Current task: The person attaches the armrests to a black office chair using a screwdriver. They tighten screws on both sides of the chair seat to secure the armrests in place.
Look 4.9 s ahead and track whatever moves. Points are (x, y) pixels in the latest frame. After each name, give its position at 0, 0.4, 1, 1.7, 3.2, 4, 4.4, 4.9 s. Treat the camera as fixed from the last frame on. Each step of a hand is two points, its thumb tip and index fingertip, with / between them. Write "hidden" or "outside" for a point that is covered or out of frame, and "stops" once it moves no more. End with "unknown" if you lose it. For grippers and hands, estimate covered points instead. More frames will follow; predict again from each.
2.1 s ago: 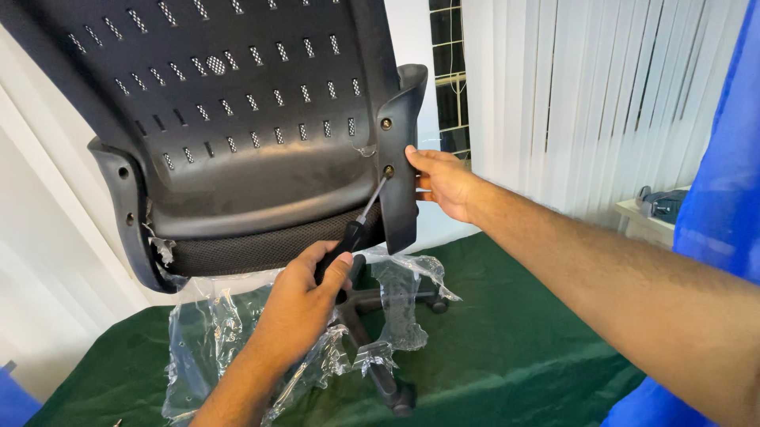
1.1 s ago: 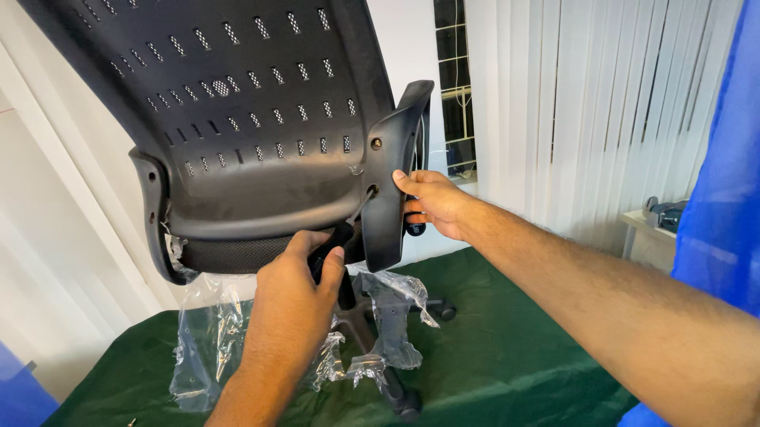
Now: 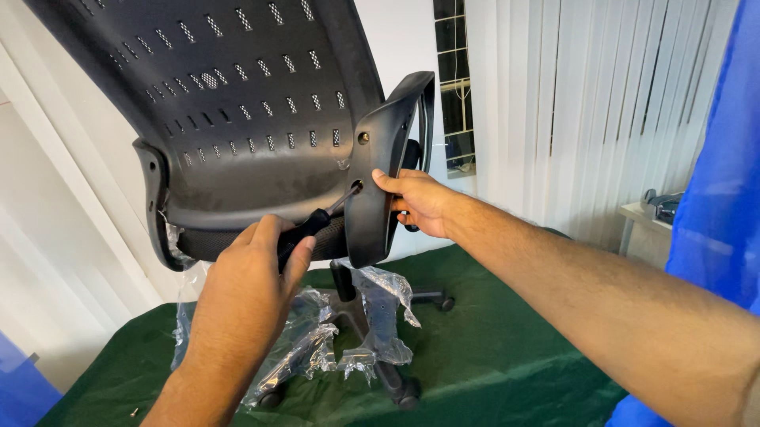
left hand: (307, 246)/(281, 242) (320, 254)/(290, 235) (334, 250)/(304, 247) (312, 246)/(289, 249) (326, 249)/(302, 269) (334, 258)/(301, 244) (332, 255)/(287, 251) (333, 266)/(284, 273)
right hand: (373, 173)/(375, 187) (370, 174)/(372, 190) (354, 167)/(359, 185) (351, 179)/(356, 196) (351, 178)/(359, 195) (350, 179)/(355, 195) stops

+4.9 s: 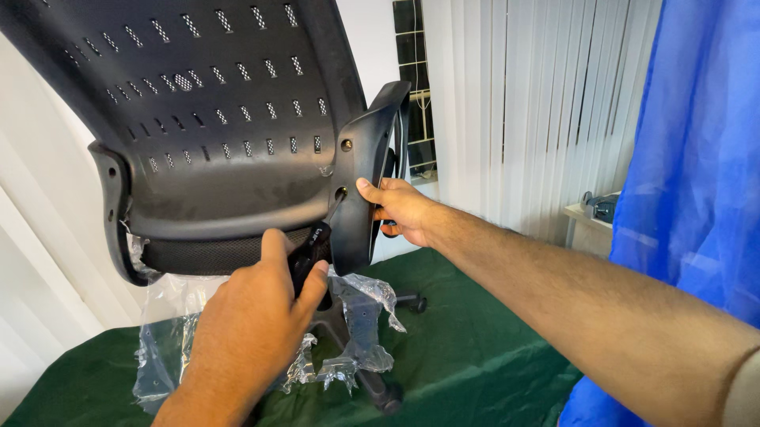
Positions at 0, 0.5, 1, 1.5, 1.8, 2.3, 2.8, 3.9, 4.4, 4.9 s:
left hand: (325, 267)/(279, 271) (322, 266)/(282, 258) (319, 255)/(282, 268) (319, 265)/(279, 256) (313, 253)/(282, 259) (325, 266)/(284, 260) (312, 249)/(285, 260) (326, 273)/(282, 264) (330, 258)/(294, 268) (330, 273)/(290, 280)

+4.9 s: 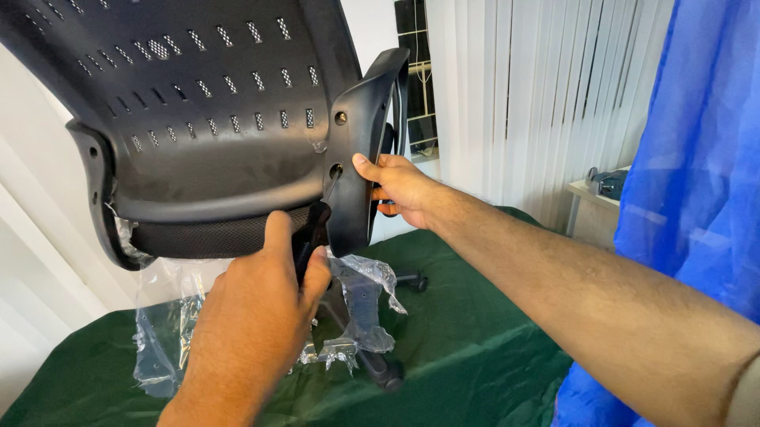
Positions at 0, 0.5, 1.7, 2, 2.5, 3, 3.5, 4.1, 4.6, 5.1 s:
black-handled screwdriver: (316, 218) (309, 220) (312, 220) (311, 221) (309, 219) (295, 213) (300, 215) (297, 210) (304, 219) (312, 220)
left hand: (326, 254)/(283, 262) (326, 252)/(278, 244) (332, 264)/(271, 244) (322, 254)/(277, 263) (308, 264)/(262, 252) (271, 234)/(250, 262) (300, 251)/(251, 252) (288, 241)/(248, 262) (304, 258)/(259, 281) (323, 247)/(269, 252)

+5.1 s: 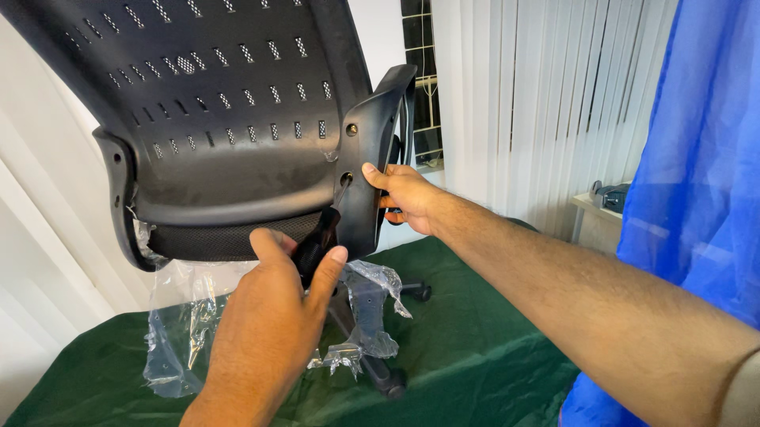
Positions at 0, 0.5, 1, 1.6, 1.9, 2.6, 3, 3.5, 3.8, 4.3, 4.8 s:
left hand: (336, 251)/(284, 255) (307, 242)/(280, 253) (313, 249)/(280, 275) (313, 249)/(278, 259) (312, 253)/(275, 246) (325, 255)/(283, 250) (305, 250)/(275, 272) (298, 240)/(290, 268) (303, 233)/(273, 249) (314, 241)/(277, 251) (309, 248)/(275, 252)

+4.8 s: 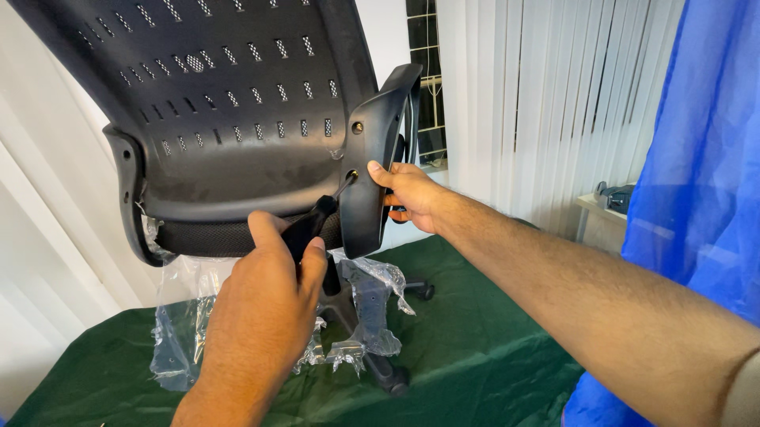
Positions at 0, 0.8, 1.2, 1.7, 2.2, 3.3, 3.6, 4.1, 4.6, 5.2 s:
left hand: (314, 246)/(279, 250) (313, 241)/(274, 260) (316, 252)/(274, 239) (305, 241)/(277, 260) (302, 237)/(270, 261) (309, 242)/(277, 269) (317, 249)/(280, 246) (321, 251)/(279, 249) (319, 245)/(282, 246) (319, 251)/(291, 258)

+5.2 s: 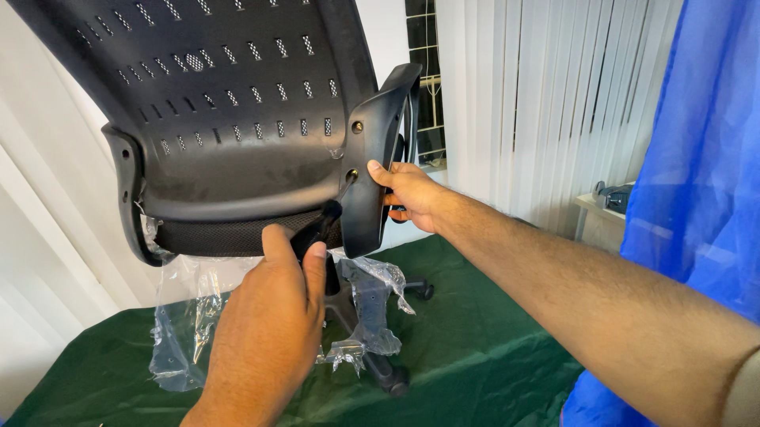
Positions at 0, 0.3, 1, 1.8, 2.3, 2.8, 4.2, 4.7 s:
left hand: (319, 251)/(290, 259) (328, 254)/(290, 246) (328, 246)/(290, 244) (314, 241)/(283, 256) (321, 247)/(288, 257) (325, 232)/(281, 233) (316, 244)/(275, 244) (301, 240)/(272, 259)

